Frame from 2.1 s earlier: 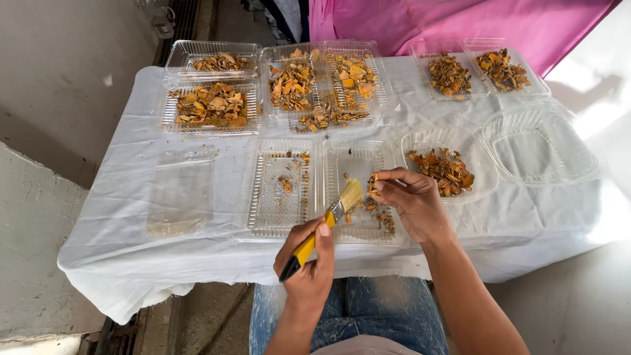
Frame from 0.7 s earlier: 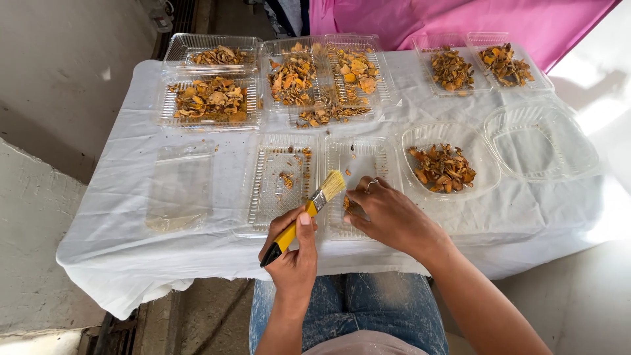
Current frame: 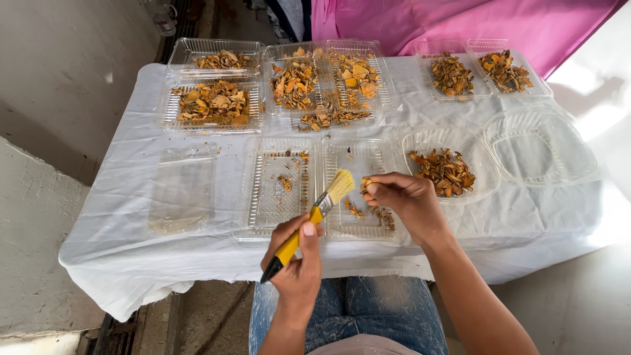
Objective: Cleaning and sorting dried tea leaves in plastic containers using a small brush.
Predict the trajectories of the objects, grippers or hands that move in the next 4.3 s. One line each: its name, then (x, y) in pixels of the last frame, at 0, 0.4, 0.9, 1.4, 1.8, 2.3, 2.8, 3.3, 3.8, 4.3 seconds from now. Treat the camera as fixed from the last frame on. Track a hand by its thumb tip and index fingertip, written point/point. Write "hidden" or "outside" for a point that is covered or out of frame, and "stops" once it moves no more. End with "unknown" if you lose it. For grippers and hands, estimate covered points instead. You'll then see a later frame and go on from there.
yellow-handled brush: (310, 223) (333, 221) (333, 223) (314, 220) (316, 217) (320, 220) stops
left hand: (312, 231)/(307, 218) (336, 224)/(335, 216) (336, 225)/(336, 219) (317, 224)/(314, 214) (320, 220)/(316, 210) (324, 219)/(321, 213) (328, 221)/(324, 211) stops
right hand: (371, 190)/(367, 180) (377, 191)/(372, 181) (375, 192)/(371, 177) (459, 162)/(452, 164) (389, 232)/(392, 204) (379, 201)/(371, 205) (387, 185)/(370, 188) (379, 196)/(363, 192) (374, 219)/(376, 187) (370, 217)/(358, 215)

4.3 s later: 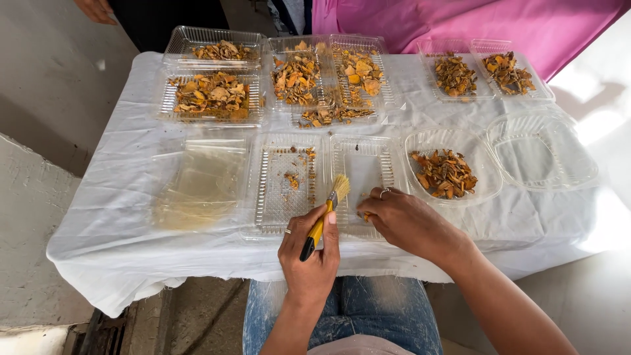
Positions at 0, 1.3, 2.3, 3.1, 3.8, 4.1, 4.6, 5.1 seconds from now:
yellow-handled brush: (324, 216) (338, 228) (317, 217) (322, 218) (339, 236) (346, 231) (319, 219) (318, 219)
left hand: (333, 218)/(324, 206) (343, 234)/(341, 222) (323, 219)/(320, 210) (329, 220)/(325, 210) (342, 245)/(339, 232) (352, 238)/(351, 228) (323, 223)/(319, 213) (323, 222)/(319, 211)
right hand: (370, 216)/(358, 214) (389, 189)/(387, 173) (395, 203)/(388, 190) (383, 220)/(384, 230) (385, 188)/(384, 182) (390, 188)/(389, 183) (469, 167)/(460, 164) (367, 207)/(366, 214)

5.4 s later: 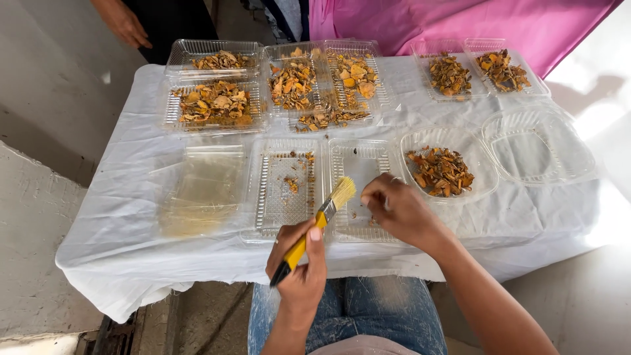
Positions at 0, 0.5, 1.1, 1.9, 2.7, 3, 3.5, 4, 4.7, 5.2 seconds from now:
yellow-handled brush: (314, 229) (286, 238) (256, 287) (252, 303) (84, 274) (86, 282) (243, 281) (235, 270) (266, 122) (272, 119)
clear rectangular clamshell with crumbs: (326, 189) (326, 189) (324, 192) (322, 194) (156, 189) (150, 176) stops
clear rectangular clamshell of leaves: (323, 80) (323, 80) (323, 80) (323, 80) (323, 80) (323, 80) (323, 80) (323, 80) (325, 65) (327, 66)
left hand: (317, 234)/(314, 222) (287, 248)/(288, 239) (276, 265)/(263, 237) (267, 267)/(256, 256) (91, 261)/(83, 241) (97, 272)/(68, 241) (249, 281)/(253, 240) (255, 279)/(254, 247) (279, 122)/(290, 116) (283, 108)/(288, 123)
right hand: (368, 201)/(365, 202) (445, 170)/(445, 162) (391, 258)/(395, 224) (410, 259)/(408, 248) (222, 232)/(215, 223) (227, 243)/(215, 216) (452, 195)/(453, 164) (441, 166)/(442, 137) (419, 196)/(411, 180) (398, 97)/(400, 103)

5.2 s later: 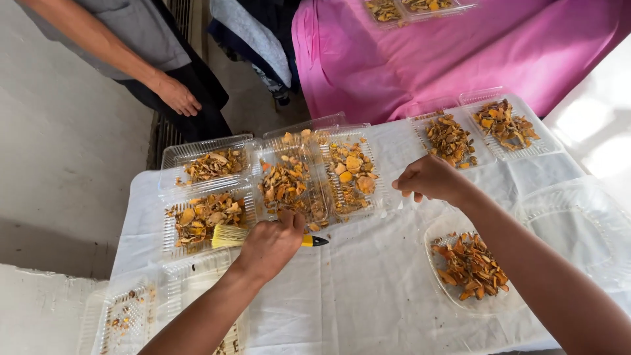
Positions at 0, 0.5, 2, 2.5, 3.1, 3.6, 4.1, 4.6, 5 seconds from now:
yellow-handled brush: (268, 238) (275, 270) (340, 354) (335, 323) (339, 332) (339, 332) (339, 332) (339, 332) (334, 330)
rounded clear clamshell of leaves: (518, 251) (518, 251) (518, 251) (518, 251) (518, 251) (545, 255) (568, 257) (522, 258) (527, 266)
clear rectangular clamshell of leaves: (317, 179) (329, 201) (355, 307) (352, 303) (351, 309) stops
left hand: (278, 223)/(286, 239) (282, 257)/(296, 267) outside/(356, 333) (320, 353)/(343, 320) unknown
right hand: (398, 187)/(400, 188) (410, 201)/(418, 212) outside/(409, 349) outside/(413, 350) (558, 328)/(557, 311) (551, 280)/(571, 247) (610, 241)/(563, 229) (529, 220)/(481, 204) (405, 300)/(386, 274)

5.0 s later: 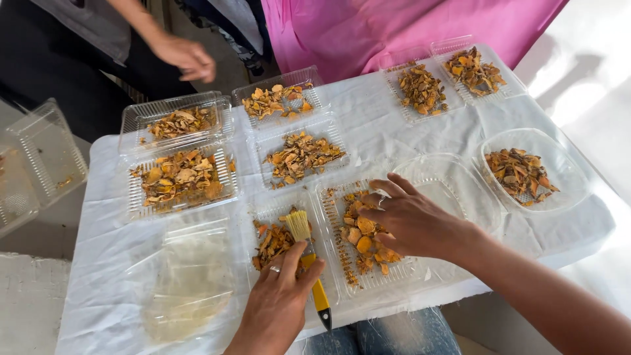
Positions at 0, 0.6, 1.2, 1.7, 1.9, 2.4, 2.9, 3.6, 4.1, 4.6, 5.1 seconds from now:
yellow-handled brush: (310, 266) (326, 271) (315, 257) (354, 258) (352, 265) (324, 260) (324, 260) (282, 276) (278, 312) (339, 301) (288, 317)
brown dried leaf piece: hidden hidden (386, 216) (385, 227) (382, 229) (392, 229) (394, 226) (424, 223) (447, 221) stops
left hand: (293, 288)/(319, 264) (330, 282)/(327, 262) (326, 262)/(323, 245) (371, 254)/(369, 236) (363, 242)/(358, 242) (337, 262)/(331, 243) (320, 256)/(331, 251) (289, 271)/(289, 254) (286, 301)/(286, 282) (341, 291)/(339, 276) (295, 305)/(292, 284)
right hand: (378, 237)/(360, 215) (390, 239)/(380, 212) (390, 222)/(381, 209) (399, 230)/(387, 217) (384, 249)/(384, 220) (394, 251)/(390, 219) (398, 242)/(388, 212) (396, 254)/(379, 239) (390, 243)/(387, 240) (399, 240)/(398, 229) (395, 245)/(374, 238)

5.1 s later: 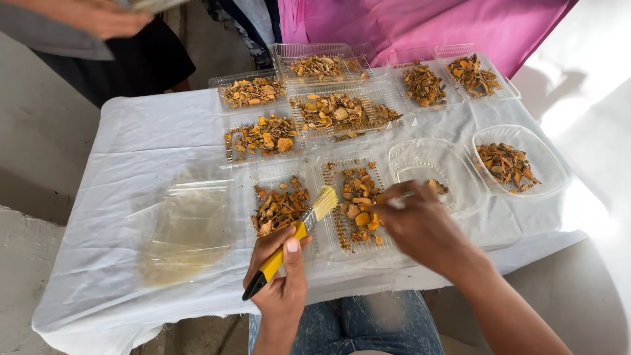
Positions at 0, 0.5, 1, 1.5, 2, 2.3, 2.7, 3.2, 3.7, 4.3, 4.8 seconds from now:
yellow-handled brush: (292, 240) (307, 261) (336, 250) (296, 252) (296, 265) (309, 255) (295, 250) (289, 256) (305, 257) (301, 247) (281, 254)
orange dried leaf piece: hidden (368, 208) (434, 201) stops
round orange dried leaf piece: hidden hidden (381, 203) (421, 173) stops
tan dried leaf piece: hidden hidden hidden (352, 216) (354, 213) (365, 211) (438, 185) (427, 195) stops
long orange dried leaf piece: hidden hidden hidden hidden hidden hidden (364, 206) (361, 201) (359, 196) (445, 177) (445, 195)
left hand: (295, 247)/(293, 231) (303, 274)/(300, 255) (342, 256)/(338, 244) (301, 257)/(298, 241) (298, 274)/(295, 258) (312, 268)/(311, 252) (300, 256)/(296, 239) (291, 262)/(289, 245) (302, 276)/(299, 258) (306, 253)/(303, 239) (284, 259)/(282, 243)
right hand: (389, 216)/(370, 208) (381, 213)/(377, 204) (390, 214)/(387, 204) (395, 202)/(395, 184) (370, 221)/(372, 220) (376, 227)/(378, 223) (444, 194)/(446, 191) (373, 215)/(358, 202) (368, 202)/(366, 194) (457, 176)/(456, 172) (350, 215)/(353, 221)

